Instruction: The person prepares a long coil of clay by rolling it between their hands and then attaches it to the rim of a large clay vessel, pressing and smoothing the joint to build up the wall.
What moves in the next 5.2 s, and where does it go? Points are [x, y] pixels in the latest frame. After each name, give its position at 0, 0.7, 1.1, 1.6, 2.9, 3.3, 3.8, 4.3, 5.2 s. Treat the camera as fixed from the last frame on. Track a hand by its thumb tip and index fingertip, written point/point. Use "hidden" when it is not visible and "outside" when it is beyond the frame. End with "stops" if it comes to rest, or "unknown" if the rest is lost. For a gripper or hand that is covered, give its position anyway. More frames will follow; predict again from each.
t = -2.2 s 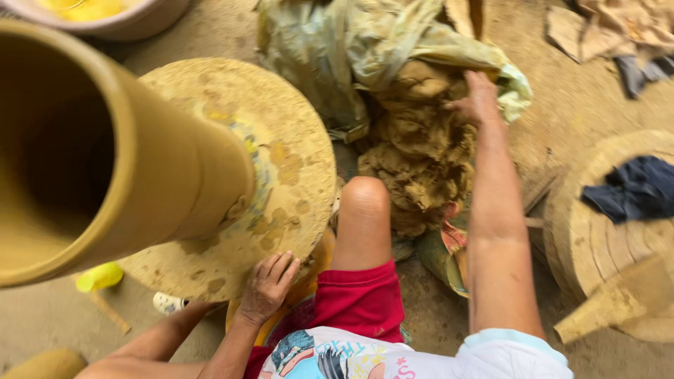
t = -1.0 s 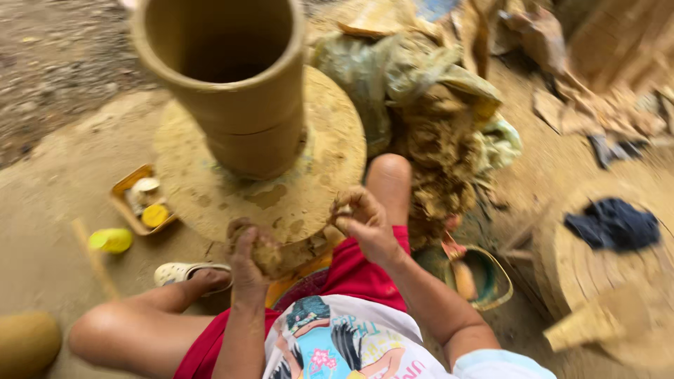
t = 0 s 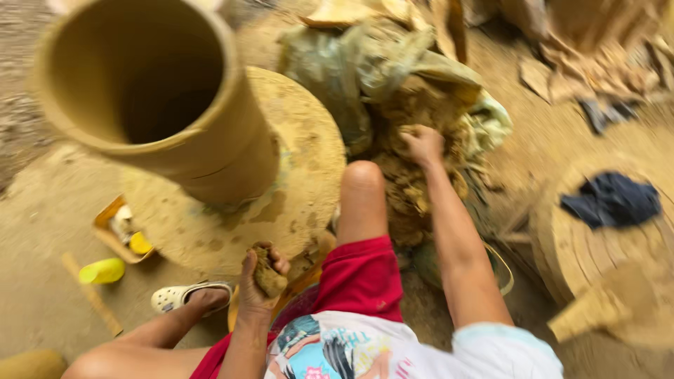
clay lump rolled into a coil: [266, 273] [276, 266] [270, 265] [301, 295] [259, 300] [258, 297] [275, 296] [256, 278] [256, 299]
left hand: [248, 252]/[266, 244] [292, 263]/[287, 250] [286, 263]/[250, 246] [326, 292]/[319, 270] [289, 329]/[252, 221] [306, 301]/[282, 259] [319, 307]/[311, 292] [302, 267]/[256, 235] [303, 289]/[288, 270]
right hand: [403, 132]/[405, 126] [317, 287]/[318, 258] [293, 298]/[287, 272] [296, 316]/[275, 301] [259, 313]/[233, 312] [256, 300]/[207, 294] [257, 314]/[226, 297] [268, 322]/[231, 297] [255, 326]/[222, 336]

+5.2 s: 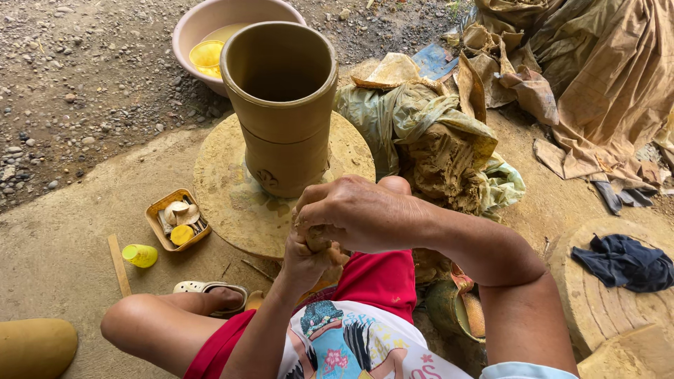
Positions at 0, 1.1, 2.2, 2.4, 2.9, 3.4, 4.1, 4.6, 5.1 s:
clay lump rolled into a coil: [318, 236] [333, 231] [324, 221] [331, 224] [334, 215] [341, 206] [336, 213] [332, 214] [323, 211]
left hand: [345, 256]/[337, 236] [357, 263]/[349, 250] [352, 251]/[344, 220] [362, 266]/[357, 246] [362, 260]/[355, 226] [359, 253]/[341, 222] [356, 218]/[339, 191] [359, 228]/[348, 202] [295, 241]/[296, 167]
right hand: [325, 234]/[305, 230] [332, 217]/[321, 209] [326, 222]/[304, 204] [327, 215]/[304, 195] [334, 201]/[309, 176] [350, 191]/[327, 159] [337, 223]/[310, 195] [341, 221]/[328, 206] [310, 221]/[313, 184]

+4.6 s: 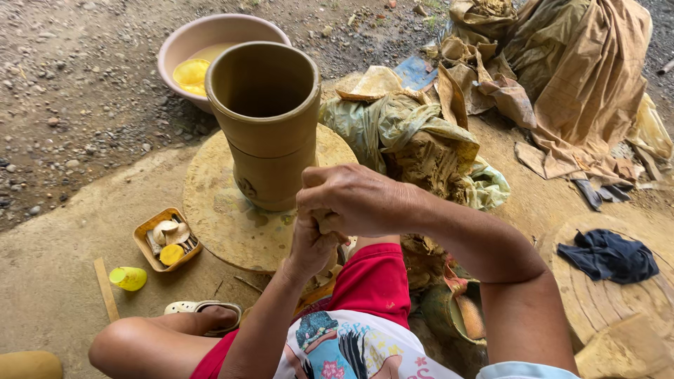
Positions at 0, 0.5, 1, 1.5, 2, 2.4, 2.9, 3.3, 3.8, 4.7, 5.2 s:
clay lump rolled into a coil: [320, 221] [311, 217] [311, 201] [312, 202] [322, 196] [327, 194] [317, 189] [314, 193] [316, 194] [321, 192] [322, 194]
left hand: [348, 233]/[336, 208] [284, 248]/[283, 176] [341, 234]/[332, 208] [341, 243]/[326, 212] [348, 239]/[330, 212] [352, 246]/[328, 218] [330, 228]/[305, 205] [340, 239]/[309, 210] [335, 247]/[305, 222] [351, 240]/[319, 205] [343, 250]/[318, 215]
right hand: [329, 227]/[315, 213] [298, 228]/[299, 192] [309, 204]/[294, 175] [306, 184]/[290, 155] [319, 168]/[302, 139] [327, 161]/[312, 135] [315, 150]/[308, 126] [305, 152]/[300, 131] [312, 145]/[306, 122] [314, 148]/[305, 126] [319, 149]/[309, 125]

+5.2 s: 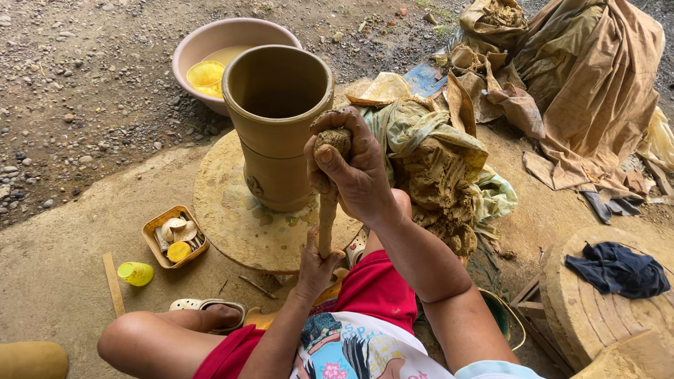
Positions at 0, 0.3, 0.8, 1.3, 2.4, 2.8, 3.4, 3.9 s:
clay lump rolled into a coil: [329, 196] [327, 187] [318, 190] [324, 190] [343, 181] [365, 175] [386, 172] [382, 165]
left hand: [346, 252]/[322, 217] [324, 235]/[320, 204] [337, 226]/[288, 170] [349, 229]/[340, 214] [358, 250]/[335, 213] [358, 253]/[340, 218] [269, 172]/[260, 158] [269, 163]/[261, 154]
right hand: [329, 150]/[320, 127] [310, 180]/[315, 132] [306, 188]/[292, 147] [308, 175]/[289, 132] [334, 137]/[319, 98] [367, 123]/[355, 84] [483, 134]/[469, 93] [479, 120]/[461, 93]

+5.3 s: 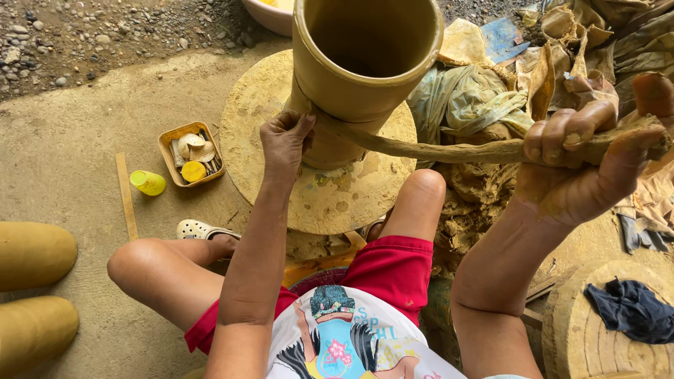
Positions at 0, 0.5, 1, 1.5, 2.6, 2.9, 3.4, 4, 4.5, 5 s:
clay lump rolled into a coil: [469, 153] [468, 145] [460, 138] [457, 130] [443, 145] [424, 145] [403, 148] [393, 144] stops
tall cylindrical clay vessel: [358, 72] [358, 72] [349, 72] [348, 71] [342, 78] [346, 74] stops
left hand: [313, 114]/[308, 123] [313, 116]/[311, 129] [317, 119]/[317, 131] [324, 120]/[323, 140] [298, 169]/[302, 186] [300, 113]/[309, 130] [291, 107]/[299, 115] [284, 102]/[295, 118] [283, 103]/[295, 123] [289, 108]/[302, 115]
right hand: [650, 145]/[590, 137] [636, 127]/[625, 83] [635, 107]/[620, 75] [627, 92]/[577, 102] [596, 107]/[588, 74] [569, 116]/[567, 79] [535, 127]/[539, 91] [521, 126]/[519, 89] [510, 126]/[509, 91] [512, 126]/[511, 92]

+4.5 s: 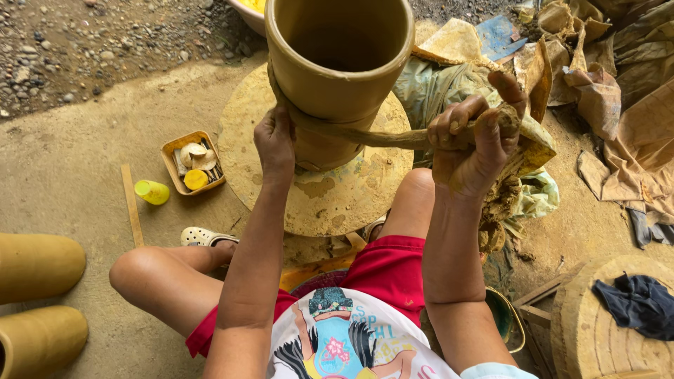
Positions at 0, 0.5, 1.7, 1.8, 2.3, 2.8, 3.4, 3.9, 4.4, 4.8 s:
clay lump rolled into a coil: [379, 139] [380, 140] [377, 132] [375, 130] [377, 132] [378, 129] [368, 135] [358, 135] [356, 134] [352, 134]
tall cylindrical clay vessel: [335, 74] [334, 76] [325, 72] [322, 72] [318, 75] [317, 76] [319, 73] [323, 72] stops
left hand: [278, 107]/[291, 126] [285, 112]/[298, 118] [302, 118]/[305, 140] [302, 124]/[307, 142] [312, 129]/[320, 150] [312, 173]/[315, 187] [301, 149]/[310, 168] [297, 121]/[306, 138] stops
right hand: [494, 116]/[493, 82] [498, 115]/[496, 82] [500, 102]/[497, 73] [499, 101]/[498, 71] [498, 99]/[497, 70] [501, 94]/[500, 67] [472, 115]/[477, 83] [453, 120]/[461, 81] [441, 123]/[446, 88] [417, 128]/[438, 90]

